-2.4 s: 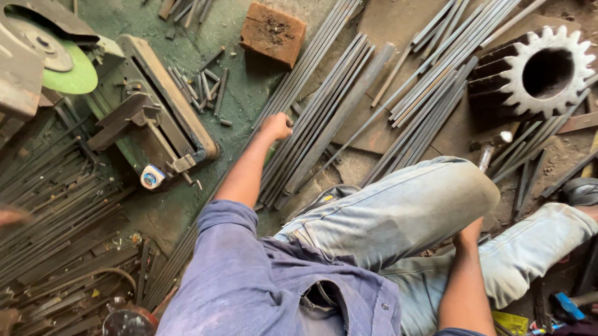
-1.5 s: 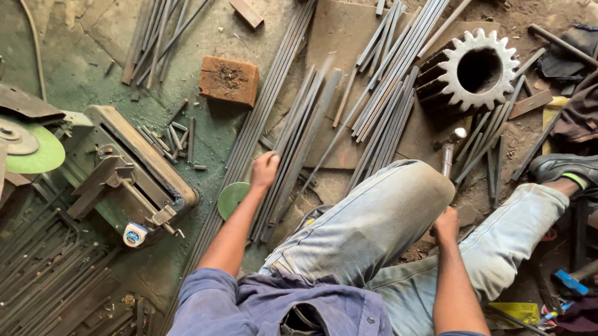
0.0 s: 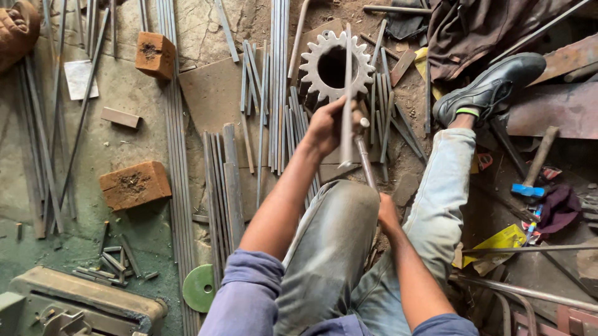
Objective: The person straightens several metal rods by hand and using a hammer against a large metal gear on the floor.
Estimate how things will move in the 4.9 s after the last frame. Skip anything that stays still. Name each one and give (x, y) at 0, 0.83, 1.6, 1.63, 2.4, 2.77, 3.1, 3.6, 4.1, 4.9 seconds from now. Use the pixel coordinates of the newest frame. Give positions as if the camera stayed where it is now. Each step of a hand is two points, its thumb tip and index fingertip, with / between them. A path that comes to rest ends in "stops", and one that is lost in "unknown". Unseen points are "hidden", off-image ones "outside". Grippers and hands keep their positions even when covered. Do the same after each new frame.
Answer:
hammer with brass-coloured head: (363, 149) (467, 50) (375, 90) (379, 85) (402, 56) (401, 72) (365, 135) (349, 144) (352, 157) (358, 141)
thin grey metal rod: (348, 95) (333, 107) (324, 122) (323, 122) (319, 130) (315, 130) (314, 116) (346, 52) (362, 32) (333, 56)
left hand: (343, 97)/(353, 108) (289, 172)/(289, 185) (281, 187)/(281, 202) (281, 187)/(281, 203) (277, 182)/(273, 191) (273, 183)/(266, 190) (282, 171)/(278, 176) (343, 74)/(357, 82) (361, 51)/(379, 64) (320, 118)/(325, 127)
right hand: (367, 198)/(369, 202) (416, 126)/(404, 122) (386, 121)/(387, 140) (384, 123)/(385, 143) (399, 113)/(393, 130) (396, 125)/(394, 135) (370, 166)/(376, 177) (361, 176)/(360, 192) (359, 176)/(359, 193) (367, 177)/(362, 194)

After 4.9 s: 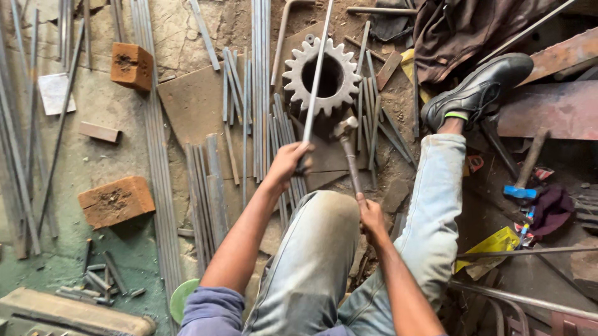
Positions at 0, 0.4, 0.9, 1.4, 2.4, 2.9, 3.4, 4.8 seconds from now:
hammer with brass-coloured head: (349, 156) (397, 92) (370, 78) (357, 133) (360, 133) (417, 92) (355, 127) (347, 127)
thin grey metal rod: (318, 75) (337, 60) (327, 69) (326, 89) (328, 89) (333, 88) (326, 89) (316, 82)
left hand: (307, 140)/(314, 148) (320, 114)/(321, 132) (306, 131)/(306, 149) (316, 142)/(321, 153) (321, 111)/(325, 125) (303, 151)/(306, 164) (306, 148)/(310, 158) (306, 124)/(308, 132)
right hand: (360, 194)/(356, 211) (384, 160)/(376, 167) (368, 138)/(369, 148) (363, 167)/(366, 175) (370, 175)/(362, 191) (385, 162)/(376, 162) (364, 162)/(366, 168) (355, 162)/(355, 181)

